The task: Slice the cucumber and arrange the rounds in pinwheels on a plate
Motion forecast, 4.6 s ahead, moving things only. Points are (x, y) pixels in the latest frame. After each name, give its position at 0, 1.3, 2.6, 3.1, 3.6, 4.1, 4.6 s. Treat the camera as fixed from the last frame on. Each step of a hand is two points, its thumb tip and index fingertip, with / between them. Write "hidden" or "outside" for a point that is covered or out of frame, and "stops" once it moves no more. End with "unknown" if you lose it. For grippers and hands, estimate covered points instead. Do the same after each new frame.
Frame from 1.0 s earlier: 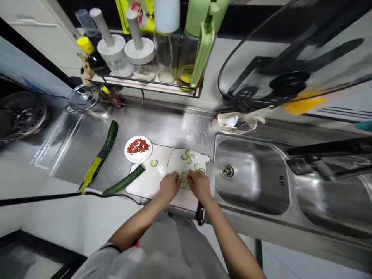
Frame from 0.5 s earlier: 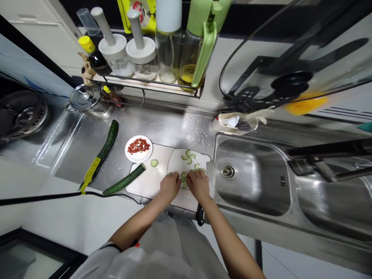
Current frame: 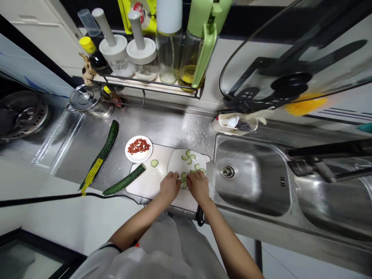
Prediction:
thin cucumber slice: (155, 164) (155, 163) (175, 178) (176, 177) (175, 168) stops
left hand: (179, 180)/(179, 178) (152, 165)/(152, 163) (173, 171)/(176, 176) (174, 173)/(172, 171) (170, 168)/(170, 168) (168, 166)/(170, 165) (168, 166)/(170, 164)
right hand: (187, 177)/(188, 178) (188, 182)/(187, 182) (179, 178)/(178, 178) (182, 178)/(180, 179) (183, 168)/(182, 167) (180, 165)/(181, 165) (181, 172)/(178, 167)

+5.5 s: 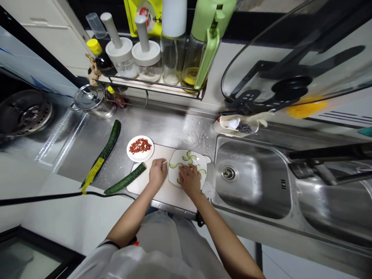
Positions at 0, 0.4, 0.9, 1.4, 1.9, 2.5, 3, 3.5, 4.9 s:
thin cucumber slice: (156, 162) (156, 162) (158, 163) (172, 177) (173, 182) (174, 181) (175, 169) (177, 167) (178, 166)
left hand: (164, 164)/(166, 161) (156, 165)/(154, 161) (155, 165)/(155, 160) (170, 176)/(169, 176) (174, 179)/(173, 180) (173, 174)/(174, 176) (174, 165)/(173, 163) (175, 161)/(177, 161) (175, 160)/(177, 161)
right hand: (181, 173)/(179, 168) (180, 177)/(179, 173) (179, 181)/(177, 177) (177, 181)/(176, 174) (177, 181)/(175, 182) (178, 181)/(176, 181) (180, 174)/(178, 173) (181, 170)/(179, 169) (179, 169)/(178, 169)

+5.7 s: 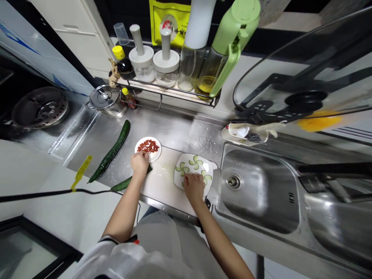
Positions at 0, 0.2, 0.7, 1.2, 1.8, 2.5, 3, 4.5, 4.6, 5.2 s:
small red chili piece: hidden hidden (144, 153) (178, 168) (182, 170) stops
left hand: (146, 154)/(146, 154) (146, 153)/(146, 154) (145, 154)/(146, 154) (177, 170)/(179, 170) (181, 171)/(182, 172) (180, 171)/(181, 171) (153, 155)/(154, 156) (195, 163)/(195, 164) stops
right hand: (186, 178)/(185, 177) (187, 178)/(185, 177) (187, 179)/(185, 178) (188, 178)/(186, 176) (186, 174)/(184, 168) (186, 174)/(184, 168) (187, 175)/(184, 170) (201, 172)/(199, 166) stops

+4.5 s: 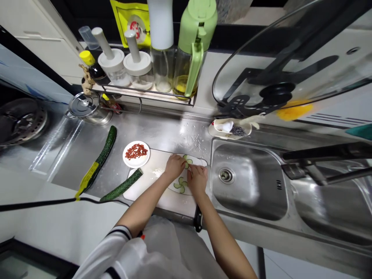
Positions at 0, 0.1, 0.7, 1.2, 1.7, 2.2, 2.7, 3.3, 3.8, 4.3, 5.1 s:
small red chili piece: hidden hidden hidden hidden hidden hidden (134, 156) (177, 170) (194, 177) (194, 177) hidden
left hand: (184, 163)/(185, 163) (185, 163)/(185, 163) (185, 163)/(186, 163) (183, 163)/(185, 161) (150, 159)/(151, 158) (134, 159)/(136, 156) (136, 159)/(137, 157) (176, 173)/(178, 173) (194, 177)/(194, 178) (194, 177)/(193, 178) (189, 175)/(190, 176)
right hand: (191, 171)/(188, 165) (191, 170)/(188, 164) (189, 169)/(187, 162) (190, 170)/(188, 162) (188, 173)/(186, 168) (184, 175)/(181, 170) (184, 176)/(181, 172) (196, 186)/(195, 181) (200, 185)/(198, 179) (199, 183)/(196, 177) (199, 179)/(197, 175)

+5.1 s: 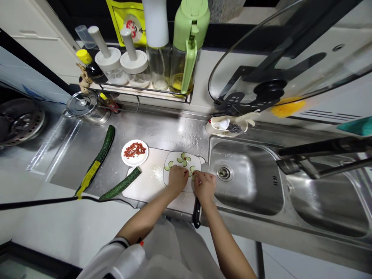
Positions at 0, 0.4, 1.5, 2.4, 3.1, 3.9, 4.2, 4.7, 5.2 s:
small red chili piece: hidden hidden hidden hidden (127, 159) (154, 166) (178, 182) stops
left hand: (187, 172)/(188, 173) (178, 170)/(180, 170) (176, 170)/(178, 170) (164, 167)/(167, 166) (126, 160)/(126, 159) (150, 169)/(153, 168) (176, 183)/(177, 182) stops
right hand: (197, 176)/(195, 172) (188, 160)/(187, 160) (186, 161)/(185, 160) (187, 163)/(185, 161) (179, 177)/(178, 177) (187, 181)/(185, 179) (188, 186)/(186, 185) (184, 187)/(181, 183) (184, 187)/(181, 183)

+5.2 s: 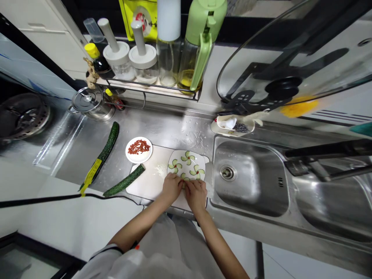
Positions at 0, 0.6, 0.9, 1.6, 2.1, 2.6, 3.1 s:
white square plate: (187, 170) (187, 170) (187, 170) (186, 170) (185, 170) (179, 174) (179, 176)
left hand: (182, 181)/(183, 183) (181, 181)/(182, 182) (173, 176)/(174, 170) (172, 179)/(170, 173) (171, 179)/(169, 172) (163, 184)/(161, 177) (162, 187)/(159, 180)
right hand: (187, 185)/(184, 182) (188, 185)/(185, 181) (196, 184)/(194, 179) (204, 181)/(203, 176) (205, 180)/(204, 176) (195, 185)/(197, 179) (190, 190)/(198, 179)

